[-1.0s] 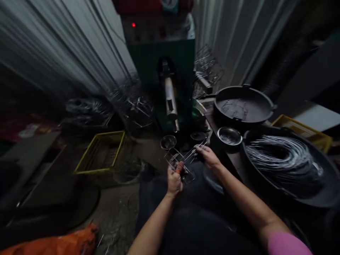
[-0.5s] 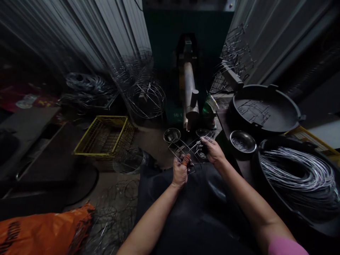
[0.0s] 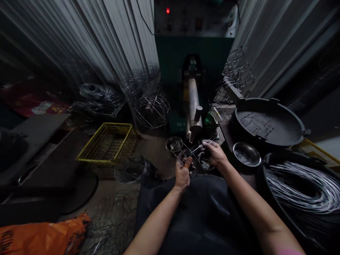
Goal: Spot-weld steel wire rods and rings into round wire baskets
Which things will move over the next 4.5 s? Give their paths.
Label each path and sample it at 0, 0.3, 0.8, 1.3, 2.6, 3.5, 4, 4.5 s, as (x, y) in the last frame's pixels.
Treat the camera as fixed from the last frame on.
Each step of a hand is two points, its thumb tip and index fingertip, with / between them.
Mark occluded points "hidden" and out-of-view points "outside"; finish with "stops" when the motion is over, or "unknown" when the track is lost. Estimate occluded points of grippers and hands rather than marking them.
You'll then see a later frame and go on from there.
round steel wire basket: (191, 155) (191, 152) (190, 147) (190, 147) (192, 146) (192, 149) (191, 147) (191, 147)
left hand: (191, 158)/(187, 156) (191, 153)/(187, 151) (191, 147)/(187, 144) (191, 145)/(187, 143) (192, 149)/(189, 144) (188, 145)/(185, 144) (187, 143)/(185, 143) (188, 142)/(184, 142)
right hand: (202, 143)/(203, 142) (203, 139)/(204, 139) (202, 135)/(204, 135) (201, 133)/(203, 133) (204, 139)/(203, 136) (200, 135)/(200, 134) stops

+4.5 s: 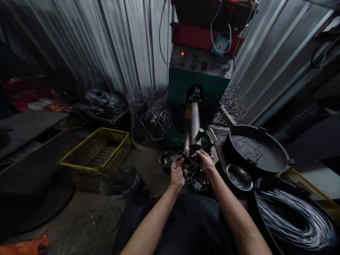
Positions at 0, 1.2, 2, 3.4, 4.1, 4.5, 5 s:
round steel wire basket: (187, 163) (183, 191) (185, 173) (187, 168) (182, 214) (177, 229) (174, 239)
left hand: (185, 158)/(182, 157) (168, 182)/(171, 181) (183, 172)/(182, 169) (185, 166)/(183, 165) (148, 187)/(149, 182) (172, 185)/(176, 176) (165, 188)/(165, 176)
right hand: (196, 151)/(198, 151) (188, 176)/(187, 173) (198, 161)/(198, 159) (201, 153)/(202, 153) (187, 194)/(188, 186) (183, 198)/(184, 192) (182, 188)/(182, 190)

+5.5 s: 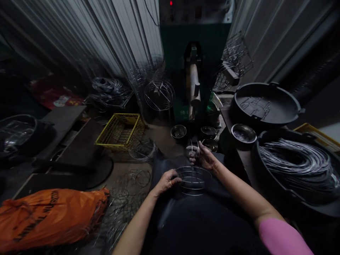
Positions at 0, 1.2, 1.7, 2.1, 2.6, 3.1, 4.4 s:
round steel wire basket: (190, 174) (196, 173) (195, 172) (192, 172) (192, 172) (194, 163) (195, 153)
left hand: (181, 179)/(180, 180) (184, 136)/(187, 131) unknown
right hand: (198, 141)/(189, 148) (210, 135)/(202, 137) (203, 135)/(199, 136) (199, 138)/(194, 135) (199, 140)/(194, 137) (201, 131)/(196, 127) (200, 122)/(196, 120)

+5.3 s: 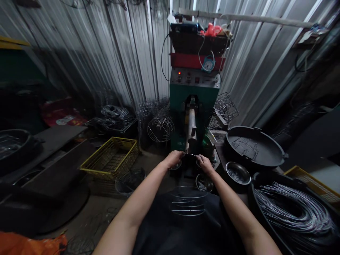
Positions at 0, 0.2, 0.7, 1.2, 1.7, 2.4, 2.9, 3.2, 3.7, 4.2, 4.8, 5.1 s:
round steel wire basket: (188, 190) (187, 189) (185, 188) (184, 184) (179, 194) (177, 200) (181, 197) (182, 194) (184, 194) (176, 206) (176, 212) (183, 209)
short steel wire rod: hidden hidden hidden hidden hidden hidden hidden hidden (198, 177) (187, 186) (186, 192) (189, 192)
left hand: (183, 157)/(186, 157) (183, 157)/(186, 157) (184, 156)/(184, 158) (162, 177)/(165, 166) (151, 200)/(161, 197) (174, 217)/(173, 203) (175, 205)/(176, 200) (179, 202)/(178, 198) (180, 203)/(179, 199) (169, 217)/(169, 212) (176, 207)/(170, 194) (189, 202)/(182, 195)
right hand: (197, 156)/(197, 161) (196, 156)/(198, 161) (199, 160)/(198, 165) (203, 176)/(199, 173) (210, 176)/(204, 176) (222, 170)/(221, 167) unknown

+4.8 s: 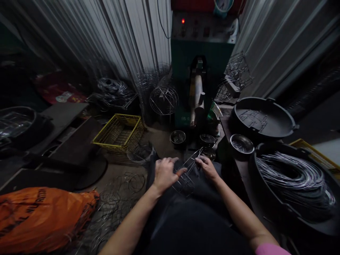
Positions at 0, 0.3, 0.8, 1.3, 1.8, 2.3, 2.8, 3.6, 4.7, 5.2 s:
round steel wire basket: (185, 174) (190, 172) (190, 171) (190, 172) (191, 168) (189, 150) (188, 139) (188, 140) (193, 146) (194, 159)
short steel wire rod: (193, 159) (196, 159) (194, 158) (195, 159) (195, 155) (195, 136) (196, 127) hidden hidden hidden
left hand: (185, 169)/(178, 160) (196, 167)/(189, 161) (195, 165)/(189, 161) (195, 165)/(189, 162) (196, 162)/(190, 158) (195, 142)/(190, 140) (197, 133)/(192, 130) (197, 130)/(192, 129) (197, 141)/(193, 128) (188, 175)/(196, 172)

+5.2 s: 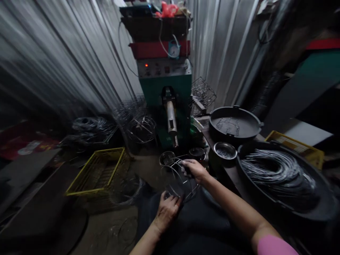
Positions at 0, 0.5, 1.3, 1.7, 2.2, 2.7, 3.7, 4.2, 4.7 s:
round steel wire basket: (180, 181) (173, 173) (171, 177) (172, 180) (170, 176) (170, 175) (170, 172) (168, 163) (168, 160)
short steel wire rod: hidden hidden hidden hidden (210, 159) (198, 175) (179, 158) (178, 150) (177, 146)
left hand: (178, 202)/(185, 196) (174, 182)/(171, 178) (171, 180)/(166, 177) (172, 185)/(167, 181) (168, 184)/(164, 180) unknown
right hand: (181, 162)/(178, 164) (218, 153)/(216, 151) (224, 154)/(225, 150) (226, 152)/(225, 151) (211, 158)/(210, 157) (202, 177)/(204, 179) (181, 157)/(181, 162) (179, 150)/(180, 154) (178, 146)/(179, 149)

